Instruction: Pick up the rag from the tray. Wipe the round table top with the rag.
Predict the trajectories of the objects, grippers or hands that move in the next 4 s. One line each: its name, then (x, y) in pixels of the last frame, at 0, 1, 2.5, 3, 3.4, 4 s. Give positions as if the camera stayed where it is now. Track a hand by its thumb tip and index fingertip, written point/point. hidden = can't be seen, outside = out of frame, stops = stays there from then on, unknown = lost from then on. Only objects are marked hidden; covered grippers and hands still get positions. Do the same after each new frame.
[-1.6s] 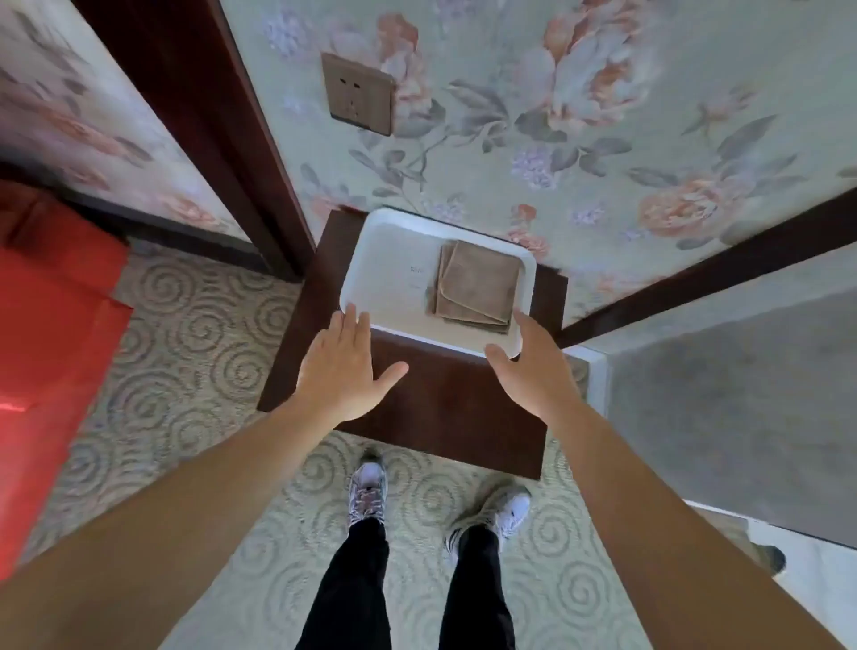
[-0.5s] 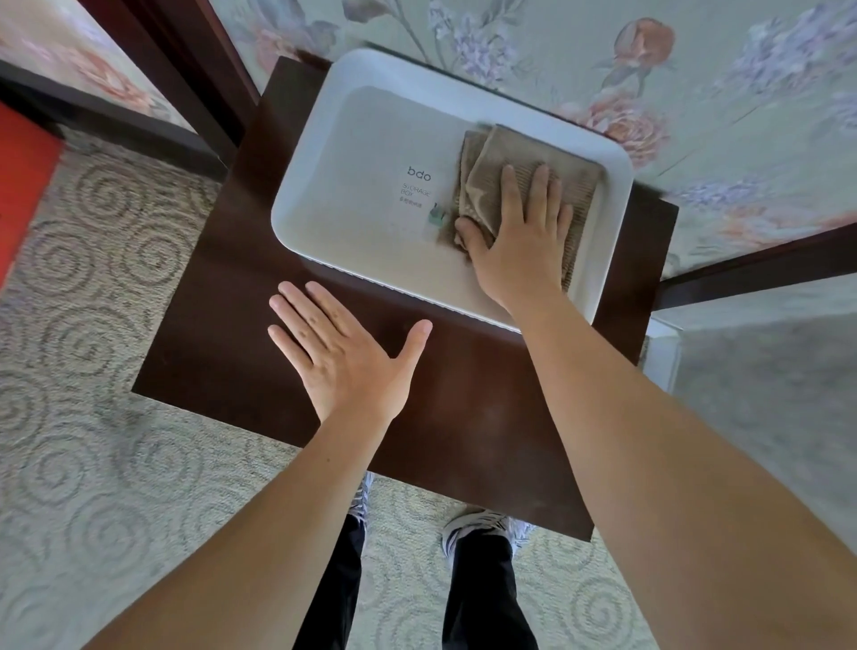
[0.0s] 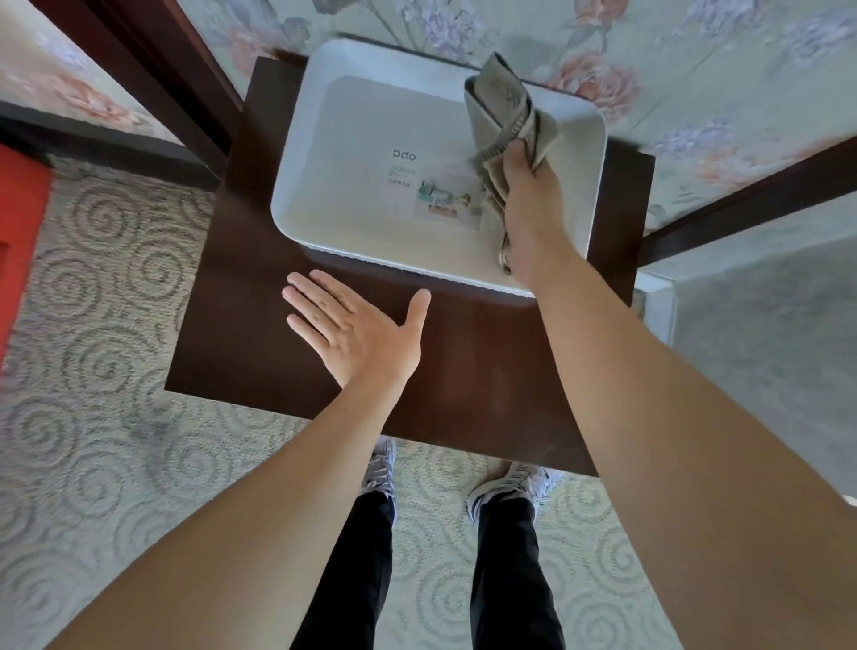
brown folded rag: (509, 147) hidden hidden hidden hidden outside

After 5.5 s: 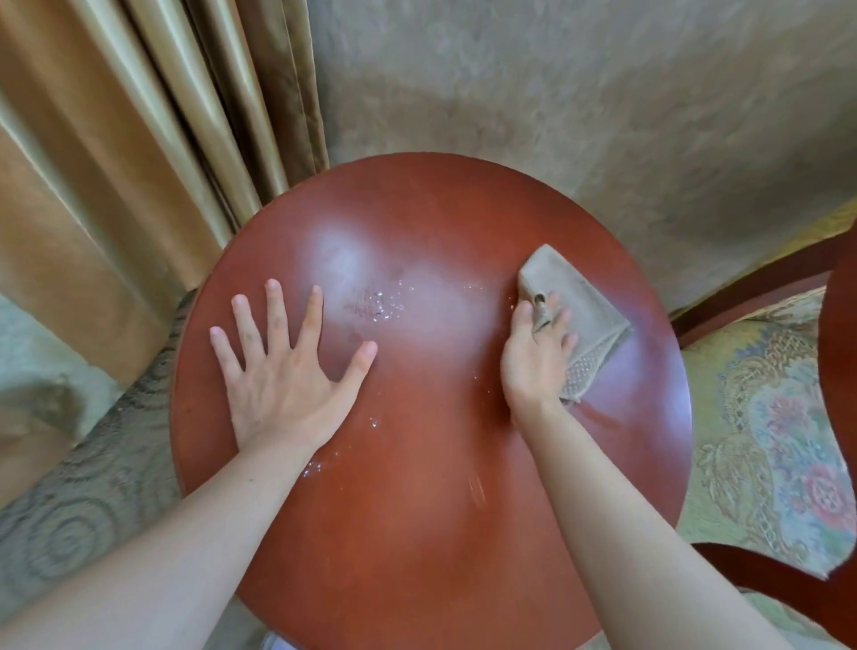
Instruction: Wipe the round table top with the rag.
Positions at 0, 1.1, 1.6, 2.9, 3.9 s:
brown folded rag: (568, 322) (390, 378) (366, 477) (553, 340) (348, 473)
left hand: (368, 342)/(310, 284) (331, 328)/(300, 285) (334, 333)/(301, 287) (344, 338)/(301, 287) (329, 315)/(317, 253)
right hand: (529, 305)/(557, 298) (350, 392)/(316, 349) (301, 537)/(310, 456) (506, 350)/(522, 308) (269, 518)/(305, 428)

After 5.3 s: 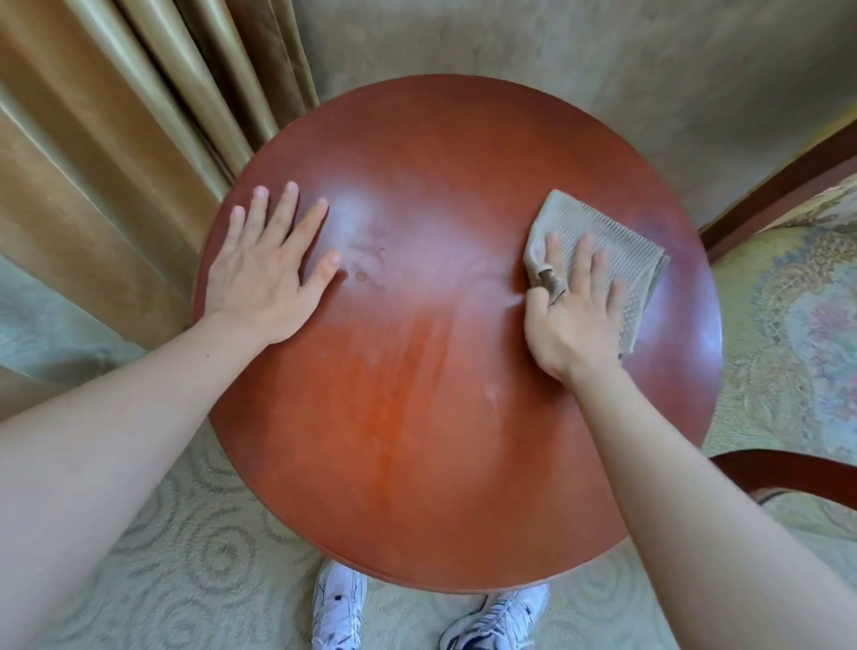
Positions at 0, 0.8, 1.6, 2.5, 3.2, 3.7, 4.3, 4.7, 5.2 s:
brown folded rag: (595, 272) (558, 349) (535, 299) (537, 229) (646, 361) (568, 403) (575, 231) (564, 276) (549, 413)
left hand: (331, 246)/(315, 197) (460, 302)/(420, 244) (440, 288)/(420, 244) (444, 286)/(421, 242) (450, 292)/(421, 242) (451, 294)/(422, 245) (453, 294)/(425, 240) (456, 297)/(424, 244) (444, 304)/(418, 254)
right hand: (540, 291)/(557, 234) (467, 363)/(521, 301) (484, 330)/(485, 266) (486, 249)/(496, 196) (573, 357)/(612, 311) (468, 386)/(538, 344) (515, 223)/(531, 187) (511, 280)/(519, 237) (525, 432)/(497, 404)

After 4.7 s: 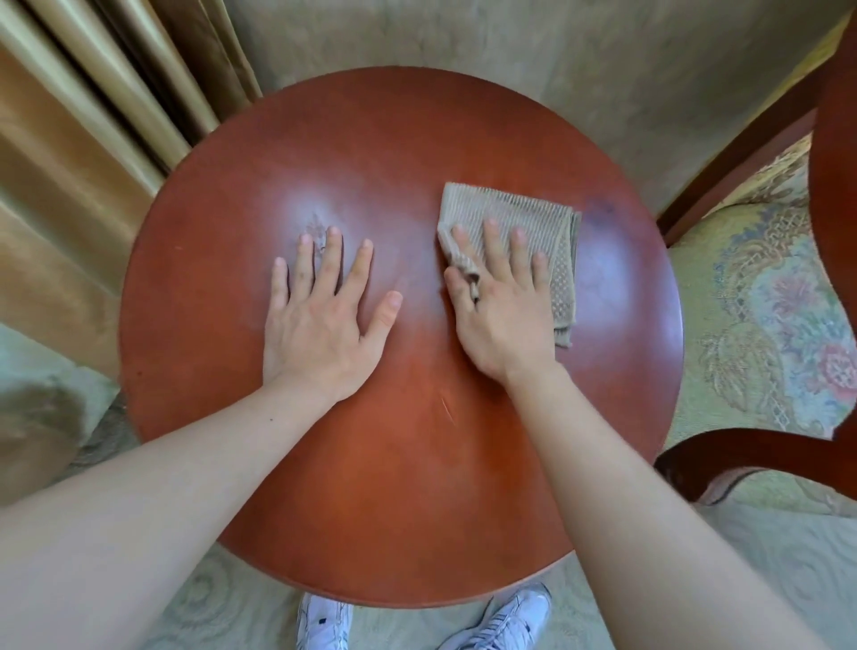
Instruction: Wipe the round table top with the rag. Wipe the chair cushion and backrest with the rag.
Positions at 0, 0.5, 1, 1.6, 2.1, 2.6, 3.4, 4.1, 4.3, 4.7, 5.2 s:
brown folded rag: (510, 261) (497, 404) outside outside outside outside outside outside outside outside outside
left hand: (393, 289)/(363, 238) (381, 298)/(358, 250) (779, 323)/(672, 248) outside outside outside/(811, 306) (806, 358)/(762, 319) (839, 368)/(783, 319) (846, 372)/(782, 318) (850, 373)/(782, 321) (841, 368)/(780, 319)
right hand: (455, 269)/(462, 225) (468, 425)/(446, 399) outside outside outside outside outside (844, 336)/(817, 299) (848, 350)/(812, 324) outside outside

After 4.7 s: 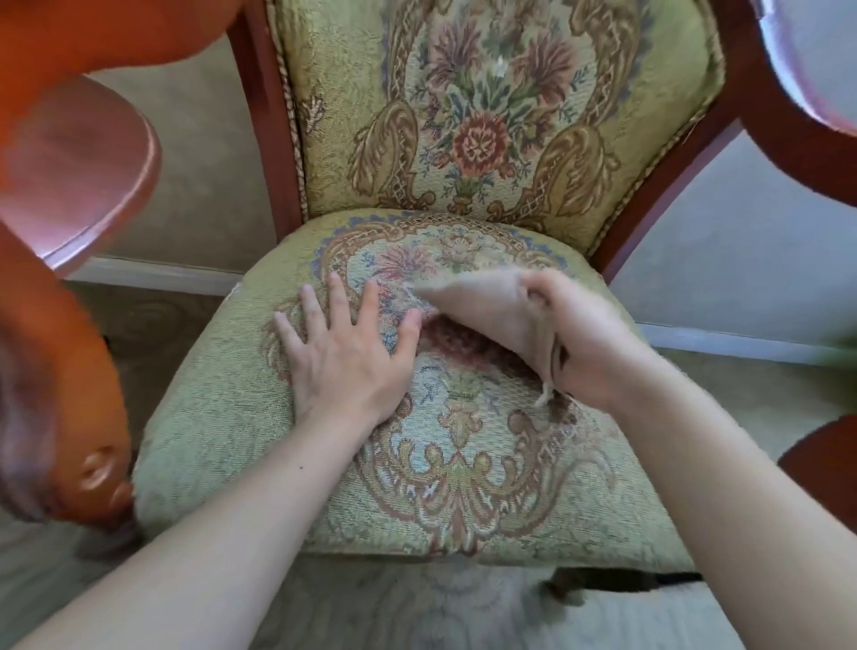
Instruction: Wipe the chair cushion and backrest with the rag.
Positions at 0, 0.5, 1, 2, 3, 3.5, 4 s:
brown folded rag: (495, 315) (562, 258) (498, 288) (549, 284) (583, 243) (463, 328) hidden
right hand: (513, 285)/(492, 295) (515, 226)/(515, 241) (443, 287)/(449, 313) (496, 264)/(511, 299) (574, 226)/(551, 226) (487, 294)/(451, 310) unknown

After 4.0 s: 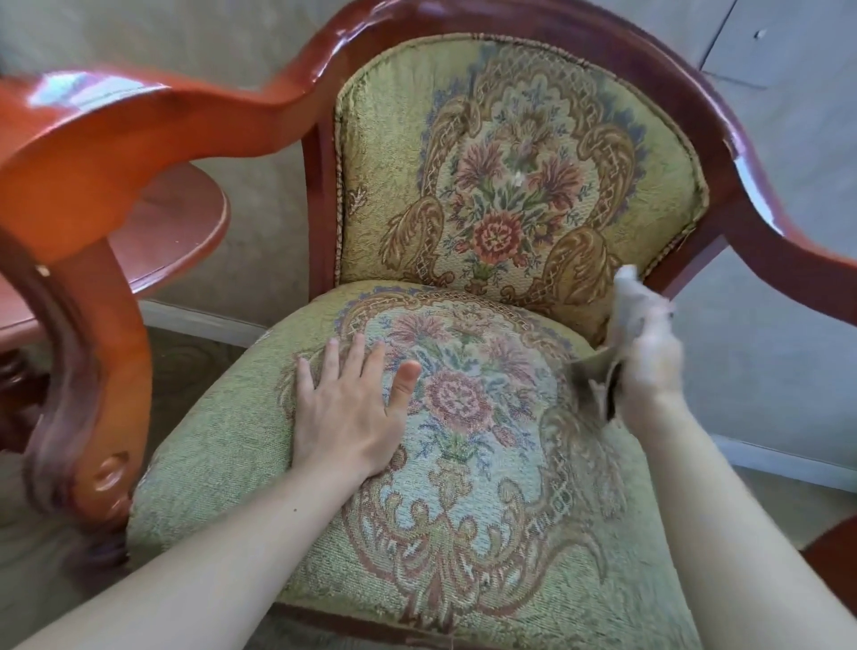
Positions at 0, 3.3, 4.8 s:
brown folded rag: hidden (599, 139) (614, 151)
left hand: (413, 366)/(380, 331) (500, 59)/outside (498, 70)/outside

